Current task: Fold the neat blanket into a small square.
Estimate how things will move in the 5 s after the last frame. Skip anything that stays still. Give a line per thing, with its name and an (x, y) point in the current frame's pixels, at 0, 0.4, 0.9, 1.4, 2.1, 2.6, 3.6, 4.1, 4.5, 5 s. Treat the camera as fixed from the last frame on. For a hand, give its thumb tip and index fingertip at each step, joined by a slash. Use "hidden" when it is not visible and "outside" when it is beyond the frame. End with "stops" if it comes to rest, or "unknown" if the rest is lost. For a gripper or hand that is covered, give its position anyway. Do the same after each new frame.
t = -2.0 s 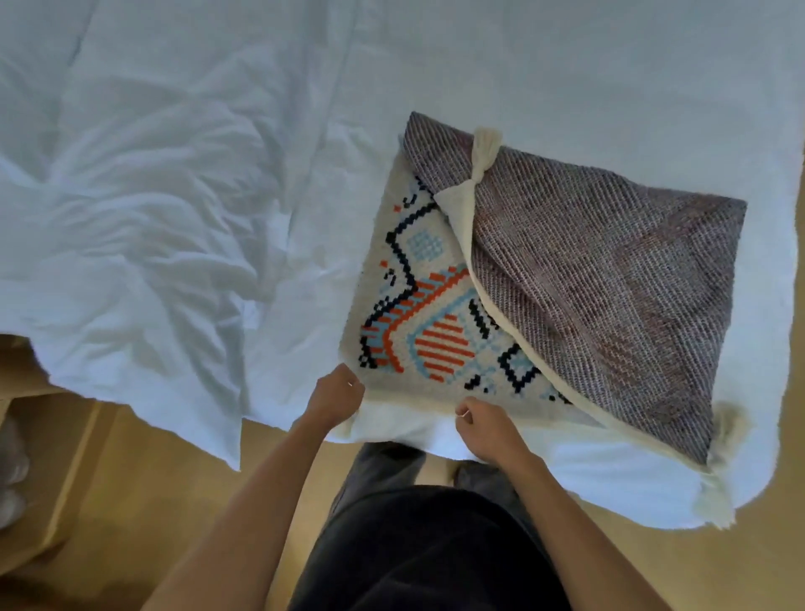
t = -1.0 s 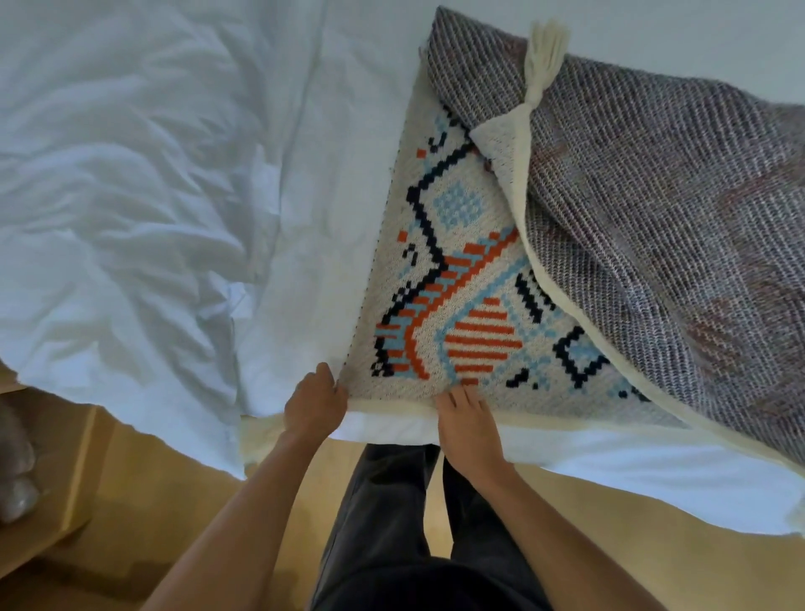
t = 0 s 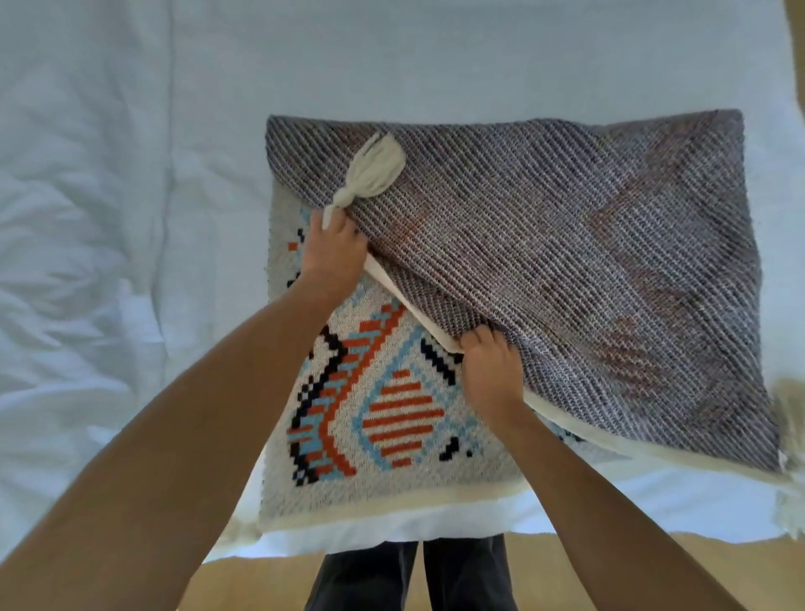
patterned knit blanket with tassels: (516, 296) (518, 297) (507, 305) (505, 316) (499, 309) (520, 316) (542, 330) (557, 338) (508, 324) (410, 334)
left hand: (352, 265)/(358, 236) (301, 427)/(295, 411) (254, 537)/(280, 486) (265, 558)/(282, 513) (461, 489)/(470, 460) (527, 511)/(539, 477) (676, 429)/(663, 410) (761, 307)/(711, 288) (568, 264)/(554, 263) (328, 301)/(329, 307)
right hand: (472, 359)/(467, 342) (468, 414)/(463, 419) (470, 480)/(456, 461) (462, 507)/(448, 485) (657, 475)/(640, 453) (730, 493)/(713, 455) (772, 456)/(781, 441) (696, 457)/(690, 428) (553, 462)/(549, 439) (347, 490)/(349, 460)

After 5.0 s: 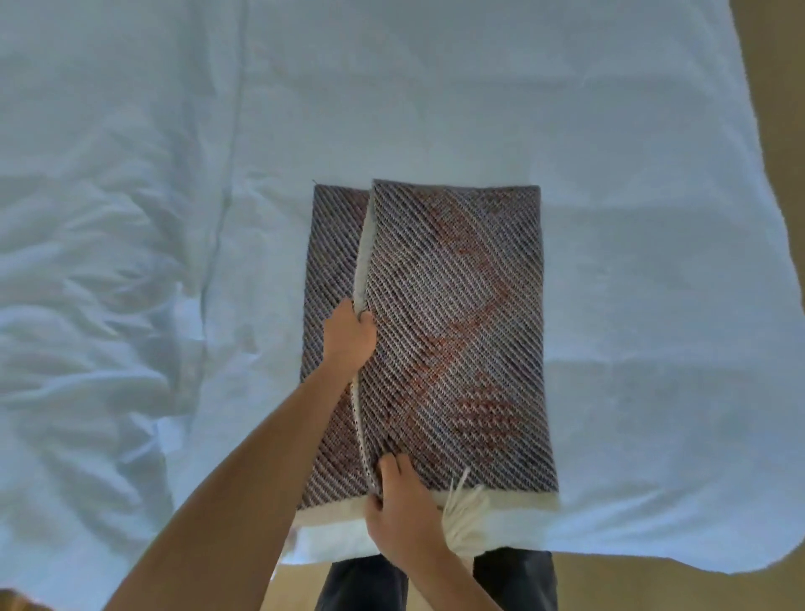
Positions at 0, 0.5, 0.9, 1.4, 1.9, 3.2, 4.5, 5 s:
patterned knit blanket with tassels: (434, 343) (410, 342) (414, 340) (419, 326) (416, 318) (404, 317) (412, 312) (410, 322)
left hand: (363, 310)/(363, 315) (315, 314)/(317, 313) (292, 383)/(292, 387) (287, 494)/(283, 482) (278, 516)/(283, 486) (318, 314)/(313, 311) (330, 212)/(320, 218) (349, 223)/(356, 188)
right hand: (372, 481)/(373, 455) (312, 476)/(317, 456) (318, 478)/(311, 457) (321, 429)/(305, 407) (310, 424)/(294, 412) (341, 245)/(325, 228) (449, 229)/(470, 207) (468, 221)/(470, 198)

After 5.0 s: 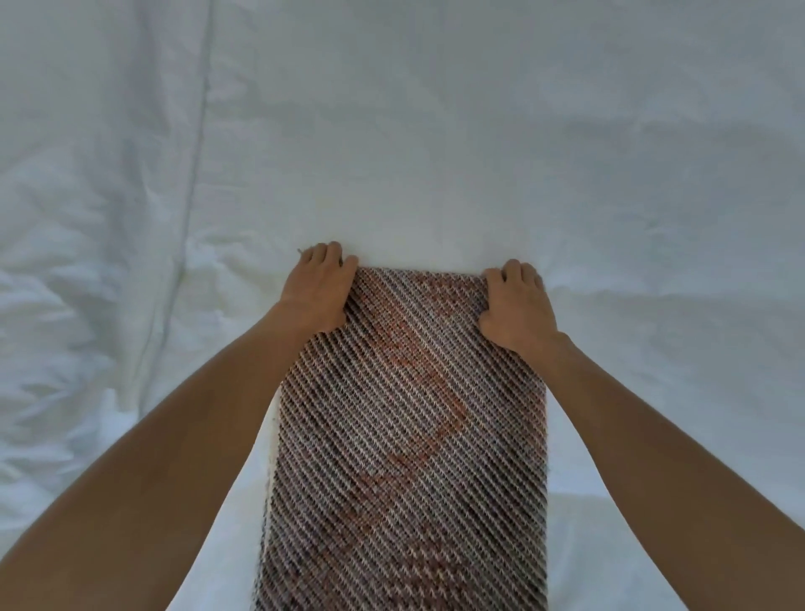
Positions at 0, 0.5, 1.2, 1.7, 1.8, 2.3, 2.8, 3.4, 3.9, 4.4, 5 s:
patterned knit blanket with tassels: (409, 447) (409, 492) outside (402, 590) (400, 594) (404, 587) (404, 587) (404, 587) (404, 587) (405, 592) outside
left hand: (336, 310)/(346, 262) (312, 323)/(316, 294) outside outside outside (377, 568)/(353, 505) (329, 552)/(300, 496) outside/(367, 549) outside/(292, 554) (310, 605)/(288, 565) outside
right hand: (488, 313)/(491, 279) (506, 329)/(516, 301) outside outside outside (394, 561)/(419, 504) (470, 555)/(501, 505) (405, 601)/(431, 544) outside/(509, 561) (496, 600)/(529, 574) outside

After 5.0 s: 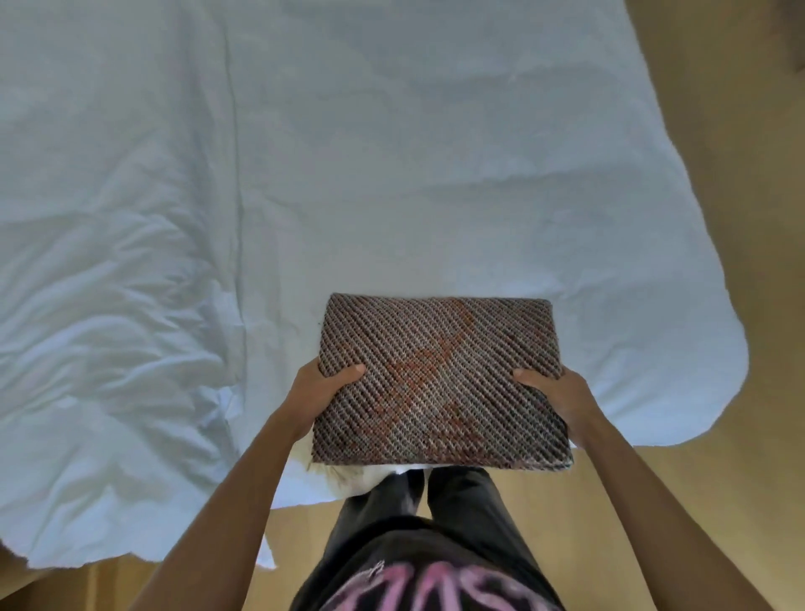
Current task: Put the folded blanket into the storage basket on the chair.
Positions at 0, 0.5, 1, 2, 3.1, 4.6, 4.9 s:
patterned knit blanket with tassels: (440, 380) (567, 466) outside outside outside hidden hidden
left hand: (366, 367)/(354, 356) (496, 409)/(474, 374) outside/(745, 555) outside outside unknown
right hand: (510, 373)/(517, 366) (657, 517)/(670, 491) outside outside outside unknown

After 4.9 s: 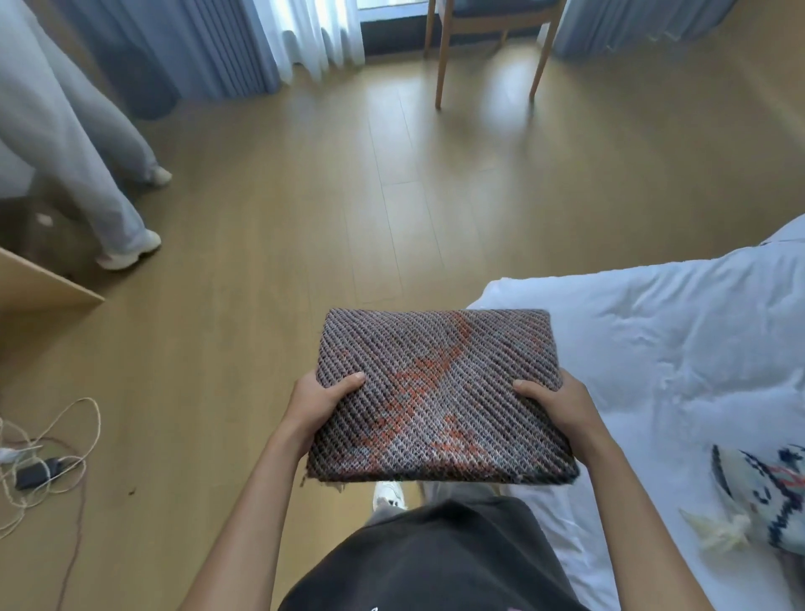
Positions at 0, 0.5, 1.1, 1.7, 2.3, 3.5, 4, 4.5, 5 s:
patterned knit blanket with tassels: (440, 396) (471, 191) (459, 43) outside outside outside outside outside outside
left hand: (367, 376)/(353, 367) (415, 176)/(398, 183) (415, 34)/(405, 42) outside outside outside outside outside outside
right hand: (511, 383)/(522, 369) (525, 187)/(532, 185) (504, 46)/(512, 44) outside outside outside outside outside outside

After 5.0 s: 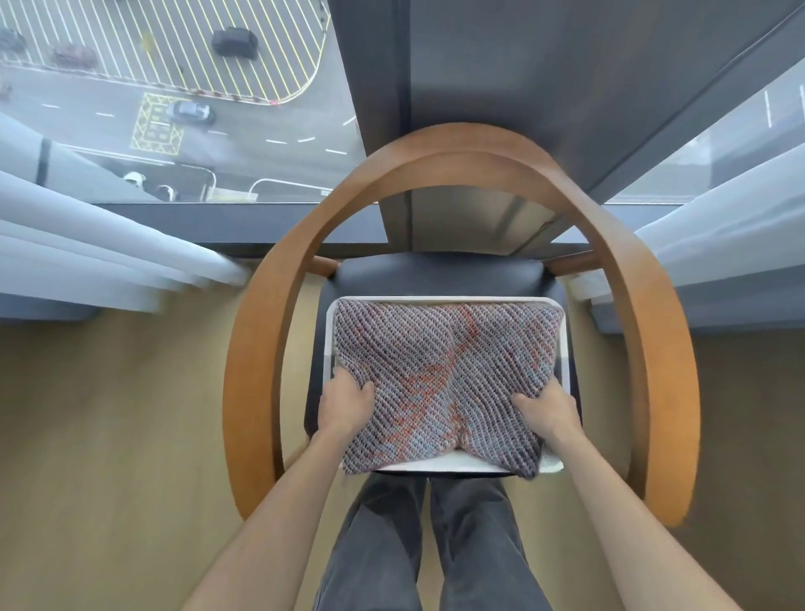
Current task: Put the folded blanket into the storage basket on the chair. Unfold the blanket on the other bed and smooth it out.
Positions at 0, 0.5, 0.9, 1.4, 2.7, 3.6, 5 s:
left hand: (369, 380)/(354, 374) (407, 395)/(386, 357) (398, 391)/(382, 357) (407, 361)/(391, 324) (472, 501)/(470, 490) outside outside
right hand: (513, 393)/(528, 381) (484, 388)/(499, 353) (477, 388)/(493, 355) (451, 358)/(467, 325) (610, 570)/(596, 544) outside outside

